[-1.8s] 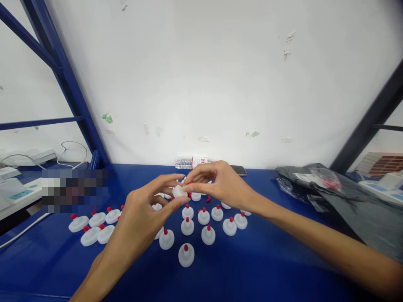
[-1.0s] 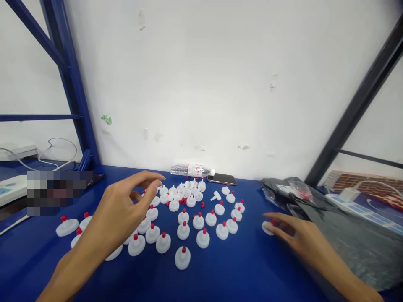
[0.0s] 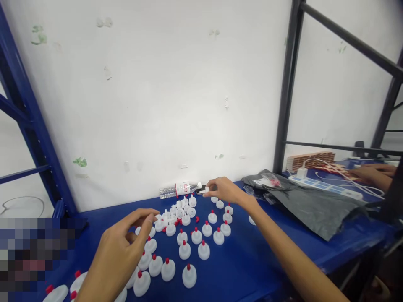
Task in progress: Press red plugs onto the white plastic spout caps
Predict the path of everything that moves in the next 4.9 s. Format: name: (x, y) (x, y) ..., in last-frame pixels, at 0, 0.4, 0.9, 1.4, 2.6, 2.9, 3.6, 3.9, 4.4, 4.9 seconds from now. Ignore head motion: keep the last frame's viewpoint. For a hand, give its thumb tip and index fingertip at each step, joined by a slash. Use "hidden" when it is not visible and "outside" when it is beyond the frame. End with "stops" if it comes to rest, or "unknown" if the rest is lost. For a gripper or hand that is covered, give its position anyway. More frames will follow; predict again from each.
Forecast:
white plastic spout cap: (205, 191) (204, 202) (168, 219) (159, 214) (173, 220) (174, 222) (201, 209) hidden hidden hidden
white plastic spout cap: hidden hidden hidden hidden hidden hidden (191, 212) (189, 210) (181, 209) (170, 220)
small red plug: hidden hidden hidden hidden (178, 202) (172, 211) hidden hidden hidden hidden
right hand: (203, 197)/(207, 193) (199, 205)/(198, 208) (168, 221)/(172, 228) (190, 208)/(193, 207) (180, 201)/(175, 204) (175, 217)/(171, 214) (196, 204)/(196, 199) (189, 207)/(191, 203) (182, 206)/(182, 201) (183, 203)/(183, 210)

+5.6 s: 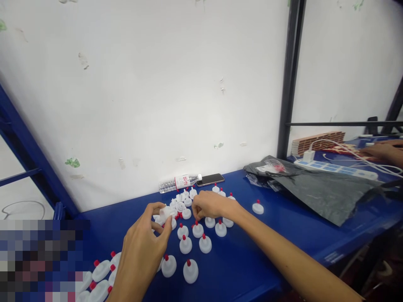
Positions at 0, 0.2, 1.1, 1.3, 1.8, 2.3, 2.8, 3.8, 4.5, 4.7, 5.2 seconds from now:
white plastic spout cap: (166, 213) (166, 211) (168, 209) (168, 208) (188, 203) hidden hidden hidden hidden hidden hidden
white plastic spout cap: hidden hidden hidden hidden hidden (181, 205) (178, 207) (168, 217) stops
small red plug: (196, 218) (185, 202) (174, 200) (173, 201) hidden hidden hidden hidden hidden hidden hidden
right hand: (201, 217)/(199, 221) (187, 206)/(185, 209) (176, 202)/(173, 205) (174, 202)/(172, 206) (187, 201)/(188, 205) (184, 203)/(183, 201) (181, 204)/(178, 206) (197, 223)/(194, 229) (169, 203)/(169, 205) (168, 205)/(167, 207) (166, 207)/(165, 207)

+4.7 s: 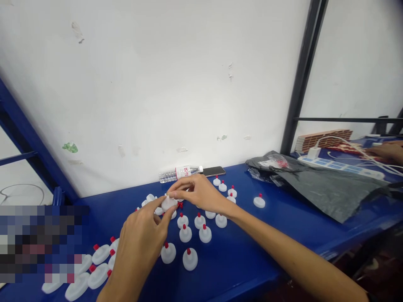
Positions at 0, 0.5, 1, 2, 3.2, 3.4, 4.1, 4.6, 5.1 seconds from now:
white plastic spout cap: (169, 204) (169, 204) (166, 203) (182, 202) (187, 212) stops
small red plug: (167, 195) (166, 195) (169, 193) (181, 193) (186, 205) stops
left hand: (173, 205)/(168, 200) (172, 205)/(168, 201) (170, 203)/(165, 195) (158, 198)/(156, 194) (137, 201)/(142, 207) (138, 201)/(143, 208) (141, 202)/(145, 208) stops
right hand: (169, 194)/(168, 196) (167, 196)/(166, 196) (169, 193)/(169, 194) (180, 195)/(181, 198) unknown

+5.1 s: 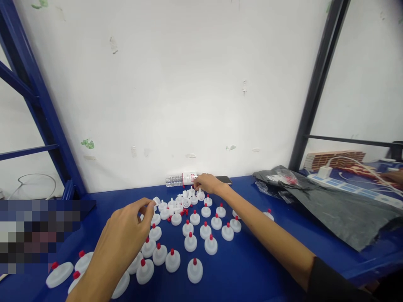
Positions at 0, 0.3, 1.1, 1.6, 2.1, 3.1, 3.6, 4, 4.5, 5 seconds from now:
white plastic spout cap: (200, 195) (200, 195) (198, 185) (162, 199) (158, 199) (159, 200) (173, 187) (217, 191) (219, 198) (219, 198)
left hand: (153, 205)/(154, 210) (153, 202)/(155, 208) (154, 201)/(156, 205) (171, 202)/(161, 192) (167, 201)/(167, 189) (166, 202)/(162, 182) (172, 199)/(160, 171) (163, 198)/(164, 180) (164, 198)/(166, 185) (164, 199)/(166, 186)

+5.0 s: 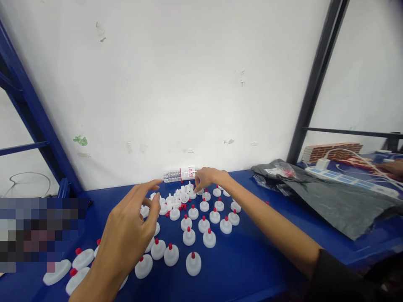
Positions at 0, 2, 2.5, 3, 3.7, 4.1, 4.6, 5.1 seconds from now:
white plastic spout cap: (199, 190) (137, 199) (141, 198) (138, 196) (151, 197) (154, 197) (156, 199) (160, 201)
left hand: (160, 195)/(162, 182) (157, 196)/(159, 191) (158, 197)/(160, 192) (153, 199)/(153, 174) (158, 197)/(158, 185) (161, 199)/(158, 184) (161, 199)/(159, 183) (169, 201)/(160, 178)

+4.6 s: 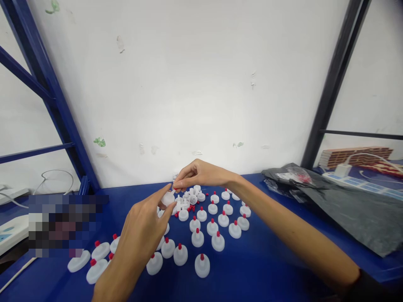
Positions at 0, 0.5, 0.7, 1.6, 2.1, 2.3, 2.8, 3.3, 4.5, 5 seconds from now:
white plastic spout cap: (168, 198) (171, 201) (180, 201) (228, 190) stops
white plastic spout cap: hidden hidden hidden (173, 209) (183, 203) (171, 197) (170, 197) (170, 199) (170, 197) (188, 217)
small red plug: (174, 186) (174, 191) (179, 195) (229, 184) stops
small red plug: hidden hidden hidden hidden hidden hidden hidden hidden (171, 183) (180, 201)
left hand: (172, 199)/(170, 184) (179, 201)/(171, 178) (179, 199)/(168, 174) (161, 192)/(165, 183) (171, 197)/(170, 186) (178, 199)/(175, 186) (176, 199)/(172, 187) (177, 200)/(173, 188) (179, 198)/(167, 175) (167, 193)/(165, 178)
right hand: (177, 189)/(173, 191) (174, 192)/(172, 199) (176, 194)/(175, 203) (177, 217)/(179, 216) (180, 199)/(183, 200) (172, 188)/(175, 192) (207, 182)/(207, 177) (209, 185)/(209, 179) (172, 190)/(169, 187) (186, 215)/(184, 214)

